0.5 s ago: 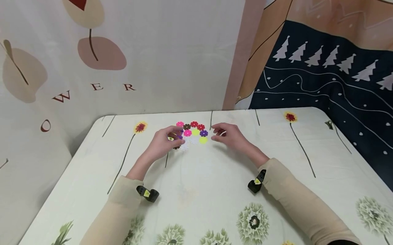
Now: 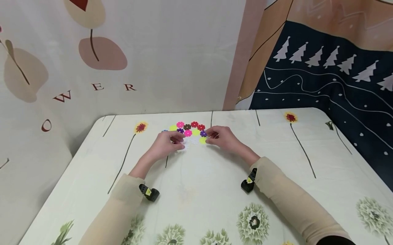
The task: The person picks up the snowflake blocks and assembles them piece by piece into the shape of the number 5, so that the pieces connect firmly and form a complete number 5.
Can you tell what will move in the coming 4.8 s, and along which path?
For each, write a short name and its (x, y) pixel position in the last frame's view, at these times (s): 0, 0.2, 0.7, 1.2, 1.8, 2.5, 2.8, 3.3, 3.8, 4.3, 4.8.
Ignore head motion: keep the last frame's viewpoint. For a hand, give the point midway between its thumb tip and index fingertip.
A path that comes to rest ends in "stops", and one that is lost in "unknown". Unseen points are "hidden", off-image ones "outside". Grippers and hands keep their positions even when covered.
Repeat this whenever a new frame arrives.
yellow snowflake block: (203, 141) (203, 141) (203, 140) (203, 140) (203, 140) (204, 141) (203, 140) (208, 138) (208, 134) stops
white snowflake block: (185, 146) (185, 146) (185, 146) (184, 146) (184, 146) (184, 146) (186, 145) (192, 140) (200, 135) (203, 135) (204, 133)
left hand: (179, 142) (180, 144) (180, 147) (180, 147) (180, 147) (179, 146) (180, 143) (185, 139) (192, 134) (196, 134) (197, 133)
right hand: (200, 138) (199, 139) (198, 139) (197, 140) (197, 140) (198, 141) (199, 139) (203, 134) (204, 130) stops

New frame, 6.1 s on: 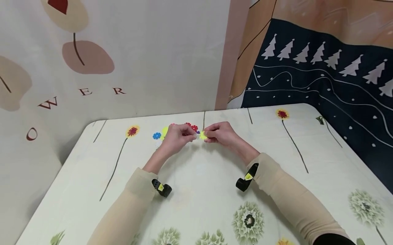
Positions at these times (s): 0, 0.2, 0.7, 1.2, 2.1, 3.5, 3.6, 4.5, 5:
white snowflake block: (198, 136) (197, 135) (198, 132) (199, 130) (201, 131) (206, 131) (206, 131) (206, 131) (205, 134)
left hand: (191, 136) (191, 135) (191, 133) (191, 130) (192, 132) (182, 141) (183, 141) (182, 140) (188, 134)

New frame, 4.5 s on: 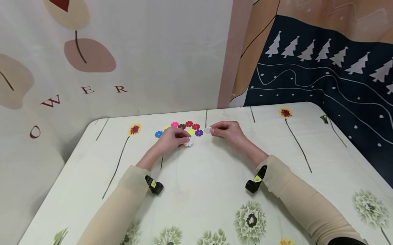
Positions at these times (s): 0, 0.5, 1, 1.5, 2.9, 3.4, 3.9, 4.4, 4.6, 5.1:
white snowflake block: (189, 143) (196, 136) (198, 136) (199, 137) (201, 135) (201, 134) (204, 134) stops
left hand: (184, 139) (190, 132) (192, 133) (192, 133) (194, 132) (191, 131) (177, 135) (176, 139) stops
right hand: (206, 128) (204, 131) (203, 133) (201, 134) (198, 134) (199, 134) (201, 133) stops

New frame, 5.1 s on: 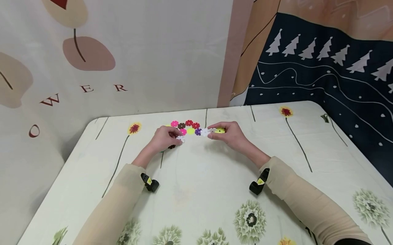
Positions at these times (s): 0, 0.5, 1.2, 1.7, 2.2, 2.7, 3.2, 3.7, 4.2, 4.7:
white snowflake block: (182, 140) (187, 137) (193, 136) (193, 136) (194, 138) (194, 136) (194, 137) (197, 138) stops
left hand: (177, 139) (180, 137) (186, 135) (187, 136) (188, 137) (188, 136) (188, 137) (190, 138) (188, 139) (168, 143)
right hand: (202, 131) (202, 132) (200, 134) (199, 135) (198, 136) (199, 135) (198, 135) (196, 135) (194, 139) (197, 137)

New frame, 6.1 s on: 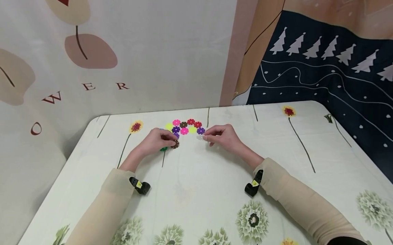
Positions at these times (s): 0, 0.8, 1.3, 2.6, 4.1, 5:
white snowflake block: (200, 137) (200, 136) (200, 138) (202, 139) (205, 141) (213, 140)
brown snowflake block: (175, 144) (191, 138) (193, 140) (196, 139) (201, 136) (211, 133)
left hand: (171, 142) (185, 135) (188, 137) (191, 137) (192, 134) (157, 144)
right hand: (198, 136) (199, 136) (198, 138) (199, 138) (199, 134) (208, 131)

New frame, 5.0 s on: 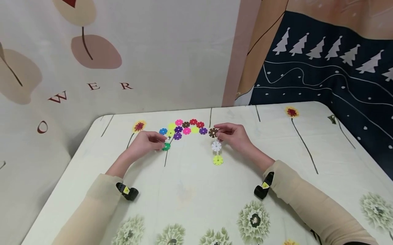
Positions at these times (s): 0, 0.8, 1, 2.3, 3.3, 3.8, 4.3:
green snowflake block: (166, 146) (166, 147) (167, 148) (203, 133) stops
left hand: (160, 143) (160, 148) (162, 147) (195, 134) stops

